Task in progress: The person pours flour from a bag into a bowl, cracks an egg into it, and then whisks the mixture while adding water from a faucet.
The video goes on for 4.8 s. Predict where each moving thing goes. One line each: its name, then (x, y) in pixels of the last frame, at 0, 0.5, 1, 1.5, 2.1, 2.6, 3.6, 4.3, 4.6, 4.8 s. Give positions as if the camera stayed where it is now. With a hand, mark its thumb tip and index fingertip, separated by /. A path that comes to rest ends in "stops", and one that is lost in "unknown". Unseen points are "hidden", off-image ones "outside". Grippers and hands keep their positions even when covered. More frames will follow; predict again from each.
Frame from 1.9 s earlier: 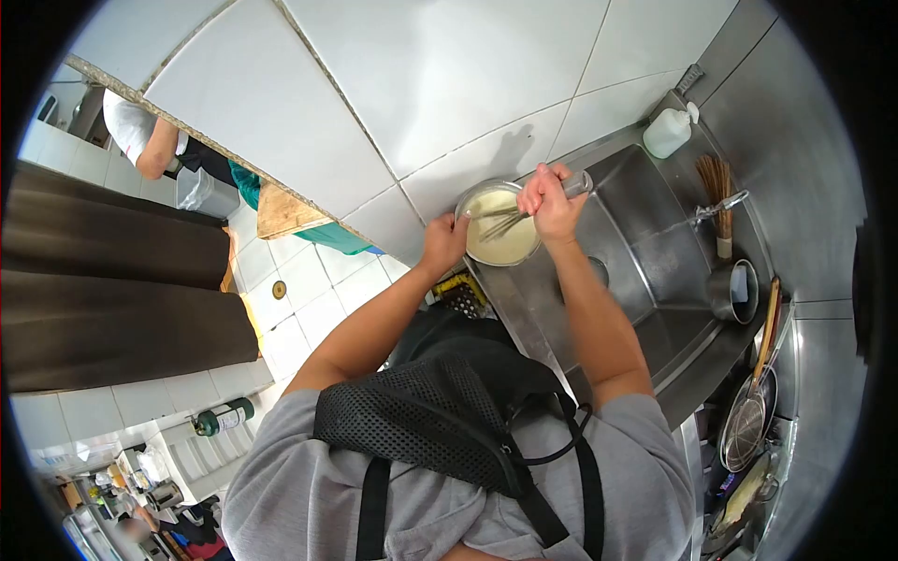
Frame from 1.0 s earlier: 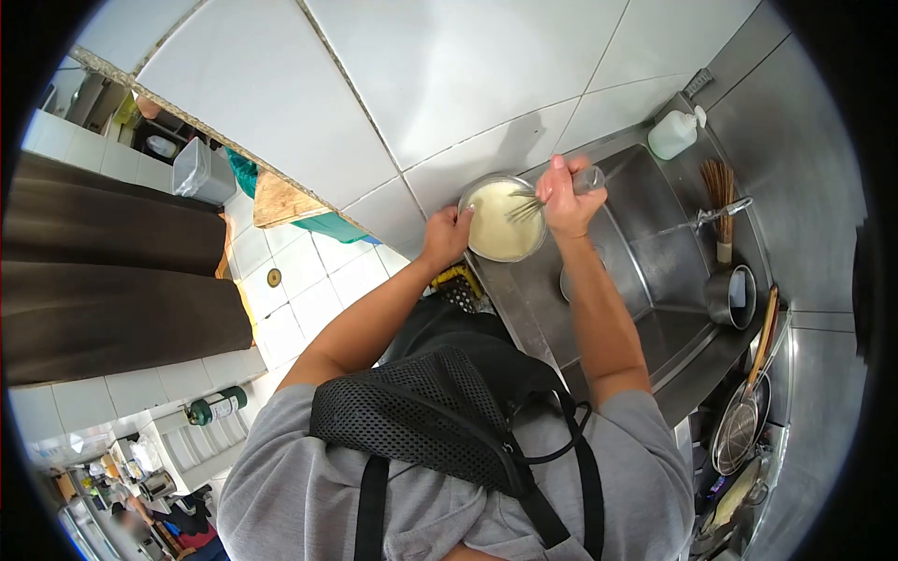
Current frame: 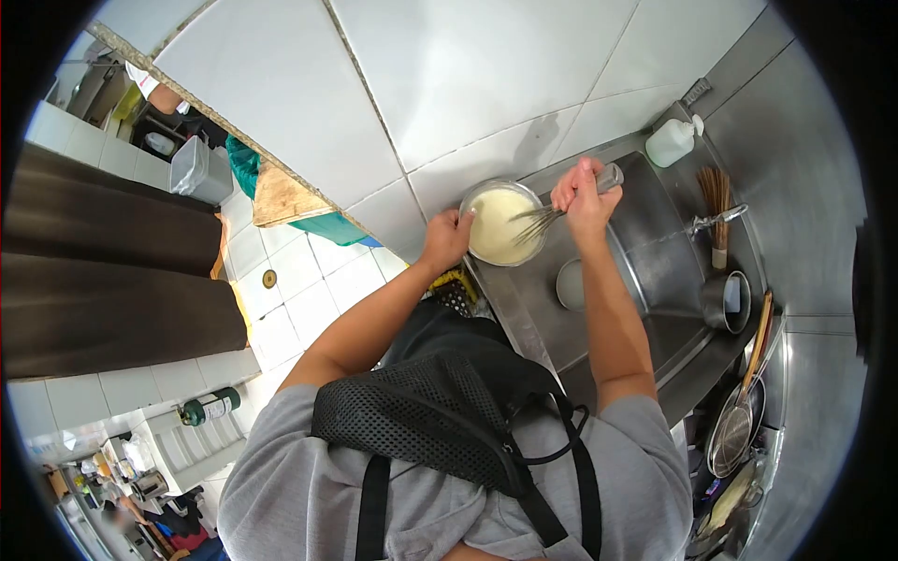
metal wire whisk: (564, 205) (561, 200) (552, 205) (548, 202) (548, 186) (556, 194) (561, 202) (560, 203) (565, 198) (569, 202)
right hand: (582, 155)/(575, 180) (572, 144)/(569, 171) (557, 149)/(559, 177) (550, 148)/(557, 178) (539, 135)/(553, 164) (555, 144)/(569, 169) (571, 145)/(576, 174) (572, 154)/(573, 176) (582, 160)/(576, 181) (578, 158)/(579, 182)

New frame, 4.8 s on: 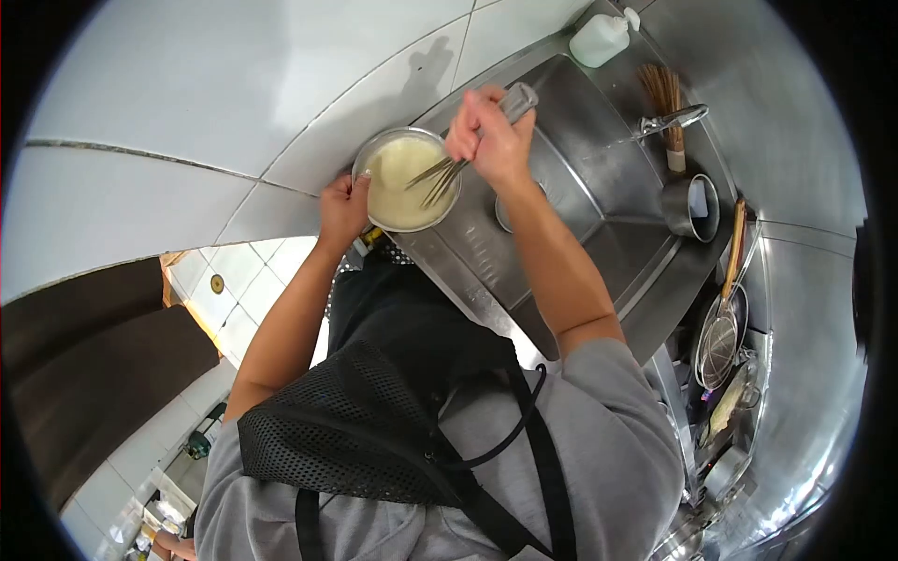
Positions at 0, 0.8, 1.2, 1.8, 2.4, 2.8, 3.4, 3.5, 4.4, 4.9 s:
metal wire whisk: (470, 149) (444, 154) (443, 129) (445, 152) (477, 163) (444, 194) (467, 159) (467, 165) (434, 165) (422, 174)
metal bowl of batter: (407, 180) (407, 177) (407, 168) (407, 174) (427, 182) (414, 194) (416, 193) (418, 192) (403, 185) (402, 187)
left hand: (367, 171)/(369, 188) (368, 167)/(369, 186) (372, 157)/(372, 179) (369, 164)/(369, 188) (373, 170)/(372, 185) (382, 186)/(378, 198) (379, 190)/(380, 201) (381, 184)/(382, 198) (364, 178)/(365, 192) (372, 189)/(365, 169)
right hand: (471, 89)/(479, 119) (452, 93)/(464, 127) (440, 77)/(448, 109) (455, 99)/(463, 128) (469, 91)/(474, 119) (457, 135)/(464, 159) (466, 113)/(475, 141) (469, 111)/(477, 142) (437, 98)/(453, 129) (397, 124)/(417, 151)

